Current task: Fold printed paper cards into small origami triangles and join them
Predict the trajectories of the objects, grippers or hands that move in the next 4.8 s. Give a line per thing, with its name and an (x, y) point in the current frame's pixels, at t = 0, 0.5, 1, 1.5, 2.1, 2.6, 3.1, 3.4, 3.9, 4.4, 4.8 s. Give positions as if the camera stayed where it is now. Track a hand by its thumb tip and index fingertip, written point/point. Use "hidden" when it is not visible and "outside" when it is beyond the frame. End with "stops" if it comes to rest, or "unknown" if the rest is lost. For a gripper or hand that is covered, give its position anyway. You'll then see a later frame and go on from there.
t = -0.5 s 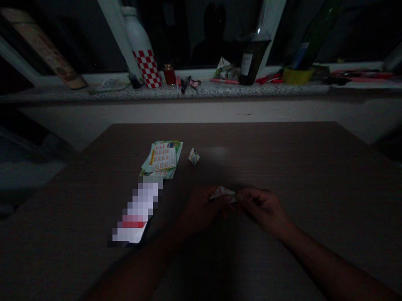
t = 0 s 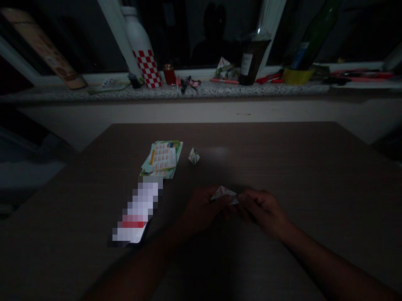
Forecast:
folded printed paper card: (225, 196) (226, 196) (225, 194) (225, 196) (234, 181) (232, 184) (231, 183) (230, 182) (229, 184) stops
left hand: (233, 197)/(233, 207) (233, 197)/(233, 206) (230, 193)/(231, 199) (233, 198)/(232, 206) (219, 182)/(218, 193) (219, 184)/(218, 198) (222, 190)/(220, 183) (220, 188)/(218, 184) (222, 190)/(217, 186) stops
right hand: (239, 195)/(244, 215) (240, 196)/(243, 215) (245, 188)/(246, 205) (237, 196)/(244, 211) (249, 184)/(253, 201) (247, 184)/(251, 202) (244, 184)/(249, 201) (240, 190)/(241, 192) (239, 192)/(239, 193) (239, 192)/(238, 193) (237, 195)/(237, 195)

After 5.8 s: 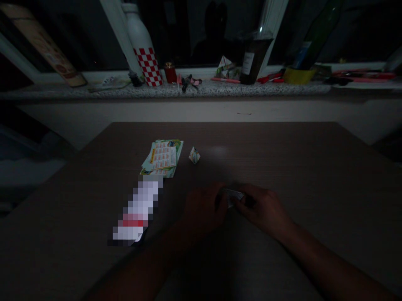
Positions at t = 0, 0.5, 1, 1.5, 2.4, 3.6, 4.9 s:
folded printed paper card: (234, 196) (236, 198) (244, 207) (238, 198) (237, 201) (237, 207) (236, 204)
left hand: (226, 197)/(226, 186) (229, 204)/(229, 183) (234, 213)/(235, 194) (229, 209)/(234, 212) (230, 205)/(230, 205) (235, 206)/(232, 195) (233, 199)/(232, 200)
right hand: (236, 200)/(235, 197) (238, 202)/(235, 203) (242, 203)/(245, 211) (250, 199)/(237, 188) (245, 206)/(246, 212) (238, 212)/(242, 221) (241, 202)/(240, 202)

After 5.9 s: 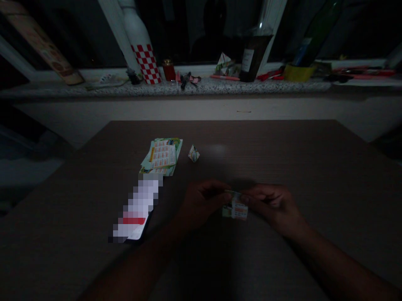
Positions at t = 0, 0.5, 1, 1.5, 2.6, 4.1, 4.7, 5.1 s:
folded printed paper card: (235, 206) (233, 205) (228, 199) (224, 192) (239, 193) (236, 194) (231, 195) (231, 203)
left hand: (231, 197)/(231, 192) (225, 195)/(225, 200) (241, 216)/(244, 217) (215, 184)/(217, 187) (228, 195)/(228, 193) (233, 197)/(228, 202) (228, 197)/(223, 203) (226, 204)/(228, 208)
right hand: (241, 199)/(239, 201) (241, 202)/(238, 201) (245, 215)/(246, 217) (257, 191)/(261, 195) (246, 183)/(241, 190) (243, 195)/(241, 192) (239, 193)/(237, 193) (238, 205)/(234, 200)

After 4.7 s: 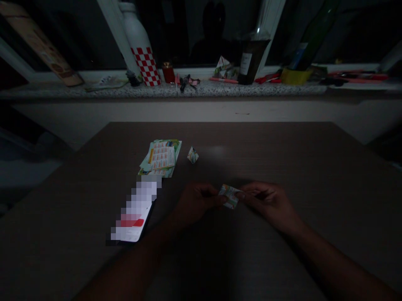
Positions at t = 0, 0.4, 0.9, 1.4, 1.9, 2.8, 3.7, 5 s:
folded printed paper card: (229, 196) (229, 204) (230, 209) (235, 217) (235, 207) (232, 201) (235, 214) hidden
left hand: (227, 199)/(221, 204) (225, 206)/(227, 209) (228, 210)/(226, 215) (234, 217)/(230, 221) (233, 211)/(224, 211) (227, 202)/(229, 196) (229, 210)/(229, 214) (233, 214)/(231, 216)
right hand: (237, 195)/(235, 194) (236, 206)/(232, 201) (236, 209)/(235, 209) (240, 210)/(237, 214) (239, 205)/(235, 206) (241, 208)/(232, 207) (239, 208)/(235, 210) (237, 214)/(236, 213)

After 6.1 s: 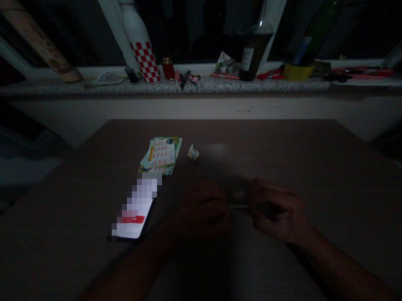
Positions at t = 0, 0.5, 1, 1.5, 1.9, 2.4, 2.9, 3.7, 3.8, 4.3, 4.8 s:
folded printed paper card: (239, 207) (237, 186) (235, 188) (230, 199) (228, 193) (232, 191) (232, 188) (231, 184) (232, 183) (235, 186) (236, 187)
left hand: (228, 209)/(228, 215) (219, 187)/(220, 189) (225, 195)/(223, 178) (233, 202)/(235, 200) (229, 197)/(231, 188) (232, 196)/(231, 195) (233, 201)/(235, 202) (221, 184)/(222, 185) (223, 183)/(222, 184) (227, 187)/(225, 189) (228, 191)/(227, 190)
right hand: (253, 209)/(252, 213) (247, 193)/(248, 193) (249, 199)/(246, 196) (242, 204)/(239, 202) (238, 201)/(235, 198) (237, 202)/(234, 202) (241, 207)/(237, 208) (247, 196)/(242, 184) (246, 194)/(241, 187) (247, 186)/(247, 189) (247, 188)/(247, 187)

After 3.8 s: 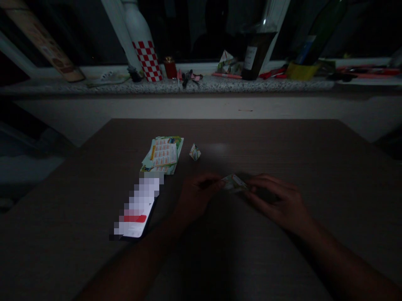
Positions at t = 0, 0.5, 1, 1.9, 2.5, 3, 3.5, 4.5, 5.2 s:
folded printed paper card: (234, 183) (237, 186) (238, 187) (238, 196) (246, 192) (236, 195) (240, 202) (237, 195) (239, 190)
left hand: (225, 183)/(224, 183) (229, 186)/(227, 189) (230, 191)/(229, 190) (234, 203)/(235, 203) (212, 189)/(213, 190) (232, 200)/(235, 199) (237, 207)/(239, 204) (229, 199)/(233, 198) (229, 197)/(232, 189)
right hand: (249, 194)/(244, 187) (250, 186)/(249, 189) (249, 188)/(250, 187) (242, 207)/(239, 204) (259, 197)/(255, 197) (245, 205)/(239, 199) (248, 205)/(245, 208) (246, 198)/(242, 196) (250, 200)/(248, 191)

